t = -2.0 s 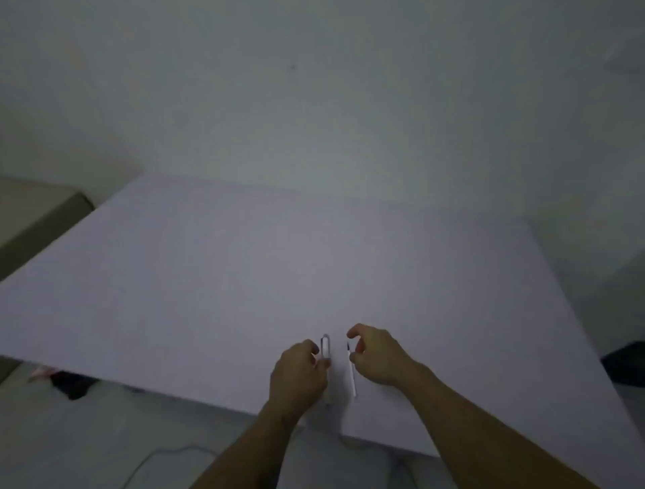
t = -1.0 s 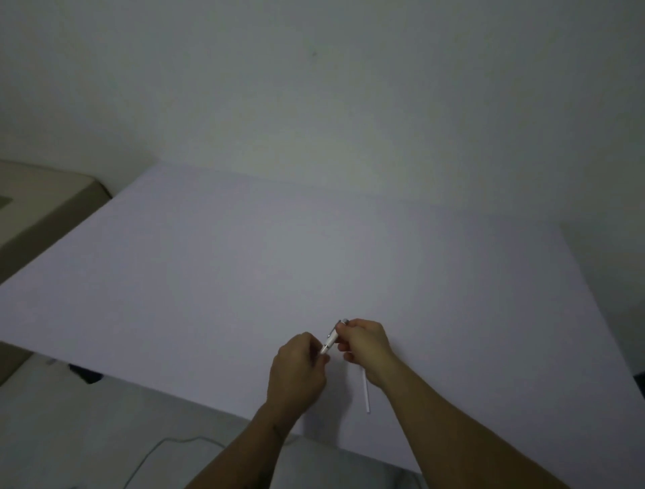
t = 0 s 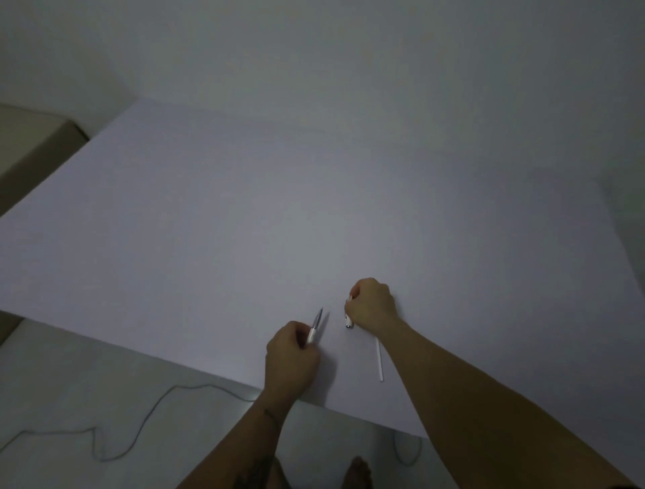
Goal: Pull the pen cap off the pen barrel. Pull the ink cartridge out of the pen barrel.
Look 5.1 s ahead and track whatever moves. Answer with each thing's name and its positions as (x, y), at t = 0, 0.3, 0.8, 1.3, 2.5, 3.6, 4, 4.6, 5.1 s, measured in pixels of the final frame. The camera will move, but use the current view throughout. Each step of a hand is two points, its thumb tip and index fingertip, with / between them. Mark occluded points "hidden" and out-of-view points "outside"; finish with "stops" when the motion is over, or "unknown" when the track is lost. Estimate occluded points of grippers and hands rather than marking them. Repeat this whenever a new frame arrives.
white pen barrel: (310, 337) (313, 323) (342, 311) (351, 309) (359, 308) (360, 307) (360, 307) (352, 300) (347, 300)
silver pen tip section: (317, 319) (320, 306) (353, 295) (359, 299) (373, 295) (375, 296) (373, 297) (368, 291) (363, 289)
left hand: (309, 345)/(314, 337) (313, 330)/(314, 324) (340, 316)/(342, 307) (345, 315)/(352, 307) (351, 312)/(358, 304) (352, 312)/(361, 308) (352, 309)/(359, 307) (345, 306)/(352, 299) (339, 304)/(346, 298)
right hand: (353, 306)/(352, 305) (350, 302)/(346, 294) (352, 295)/(350, 301) (362, 290)/(357, 294) (379, 299)/(371, 294) (383, 298)/(373, 292) (378, 297)/(370, 295) (369, 291)/(363, 291) (363, 287)/(357, 289)

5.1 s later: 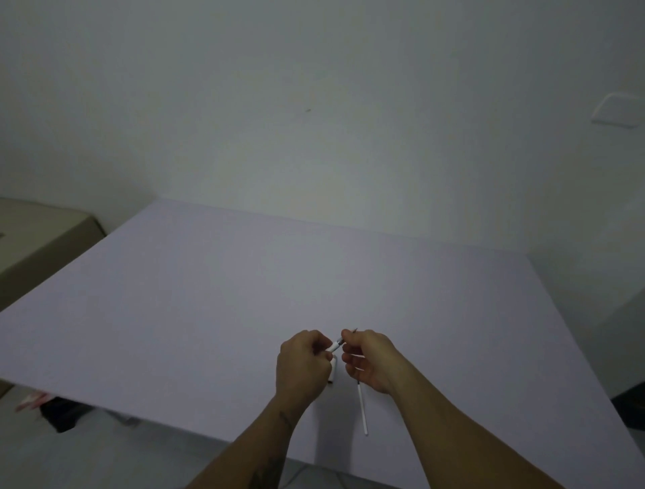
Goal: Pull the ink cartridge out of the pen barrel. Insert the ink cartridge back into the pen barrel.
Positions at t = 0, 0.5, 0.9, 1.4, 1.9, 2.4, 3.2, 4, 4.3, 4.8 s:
white pen barrel: (332, 349) (331, 348) (332, 346) (332, 346) (331, 345) (321, 348) (310, 365) (371, 348) (371, 352) (348, 370)
silver pen tip section: (344, 340) (343, 339) (344, 338) (344, 336) (350, 331) (364, 339) hidden hidden hidden (354, 374)
dark ink cartridge with yellowish end: hidden hidden hidden hidden (339, 339) (329, 332) (317, 348) (384, 336) (418, 326) (410, 394)
left hand: (325, 353)/(331, 347) (324, 354)/(330, 347) (325, 353)/(330, 346) (326, 351)/(330, 346) (324, 350)/(329, 345) (322, 354)/(321, 353) (308, 373)/(308, 369) (367, 358)/(369, 355) (368, 361)/(371, 357) (347, 376)/(346, 375)
right hand: (344, 339)/(339, 341) (344, 341)/(341, 343) (348, 341)/(339, 337) (345, 340)/(340, 336) (354, 334)/(344, 327) (366, 336)/(358, 341) (341, 357)/(343, 354) (384, 337)/(380, 332) (415, 317)/(410, 315) (402, 376)/(402, 371)

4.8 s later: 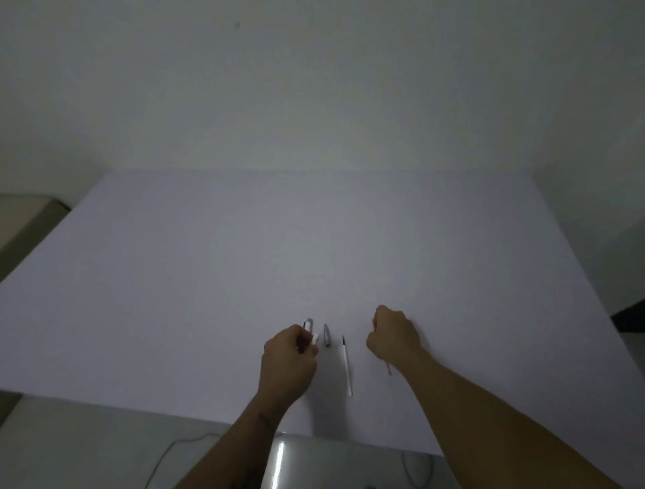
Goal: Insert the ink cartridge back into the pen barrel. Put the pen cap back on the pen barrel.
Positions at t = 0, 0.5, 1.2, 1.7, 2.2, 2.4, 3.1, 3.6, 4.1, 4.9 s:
white pen barrel: (314, 340) (311, 350) (296, 357) (294, 343) (275, 342) (265, 341) (242, 349) (220, 349) (170, 352) (140, 362)
silver pen tip section: (326, 336) (326, 336) (326, 336) (326, 336) (326, 336) (326, 336) (257, 301) (228, 314) (175, 337) (150, 351)
dark ink cartridge with yellowish end: (386, 355) hidden hidden hidden (371, 334) stops
white ink cartridge: (347, 366) (347, 366) (316, 320) (305, 321) (285, 328) (278, 327) (258, 334) (239, 330) hidden hidden
left hand: (314, 346)/(312, 346) (309, 354)/(308, 352) (291, 361)/(295, 358) (292, 347)/(292, 344) (274, 346)/(273, 343) (264, 347)/(264, 345) (242, 354)/(242, 352) (220, 352)/(219, 351) (170, 356)/(166, 349) (139, 367)/(135, 364)
right hand: (378, 336)/(379, 330) (347, 348)/(355, 346) (315, 313)/(318, 324) (301, 319)/(304, 329) (289, 322)/(285, 321) (330, 324)/(326, 321) (258, 304)/(256, 297) (230, 318)/(225, 312) (179, 338)/(174, 332) (144, 340)/(167, 351)

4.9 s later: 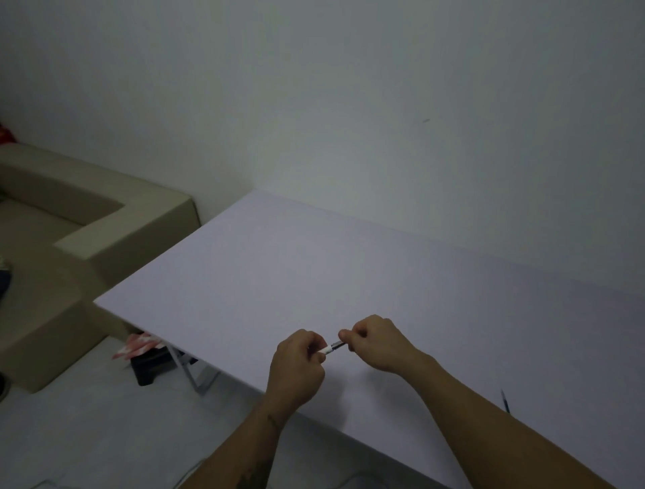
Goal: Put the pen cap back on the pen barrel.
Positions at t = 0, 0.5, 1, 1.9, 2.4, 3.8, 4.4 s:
white pen barrel: (326, 351) (325, 342) (324, 342) (331, 348) (330, 347) (341, 349) (358, 347)
silver pen tip section: (339, 344) (341, 337) (338, 338) (344, 344) (343, 344) (355, 345) (372, 344)
left hand: (320, 355)/(325, 351) (319, 346)/(324, 343) (317, 345)/(323, 343) (326, 348)/(331, 344) (324, 348)/(329, 345) (334, 348)/(340, 345) (348, 348)/(355, 345)
right hand: (340, 332)/(352, 348) (344, 338)/(346, 337) (344, 332)/(347, 342) (348, 335)/(354, 349) (349, 343)/(350, 345) (358, 350)/(359, 344) (380, 340)/(379, 342)

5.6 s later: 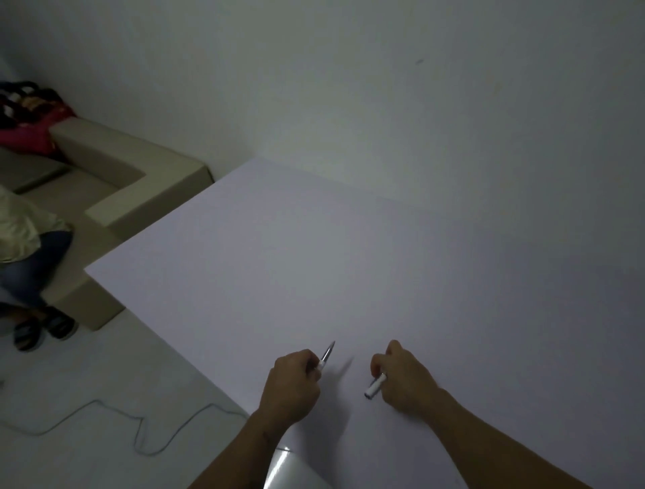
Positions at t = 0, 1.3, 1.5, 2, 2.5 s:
white pen barrel: (321, 366) (319, 347) (312, 343) (292, 331) (321, 327)
white pen cap with clip: (375, 386) (340, 336) (329, 328) (303, 317) (337, 309)
left hand: (315, 368)/(319, 371) (313, 352)/(317, 348) (308, 348)/(311, 344) (287, 336)/(291, 333) (318, 332)/(317, 329)
right hand: (385, 385)/(376, 377) (348, 338)/(342, 329) (337, 327)/(333, 320) (313, 313)/(311, 308) (328, 319)/(325, 320)

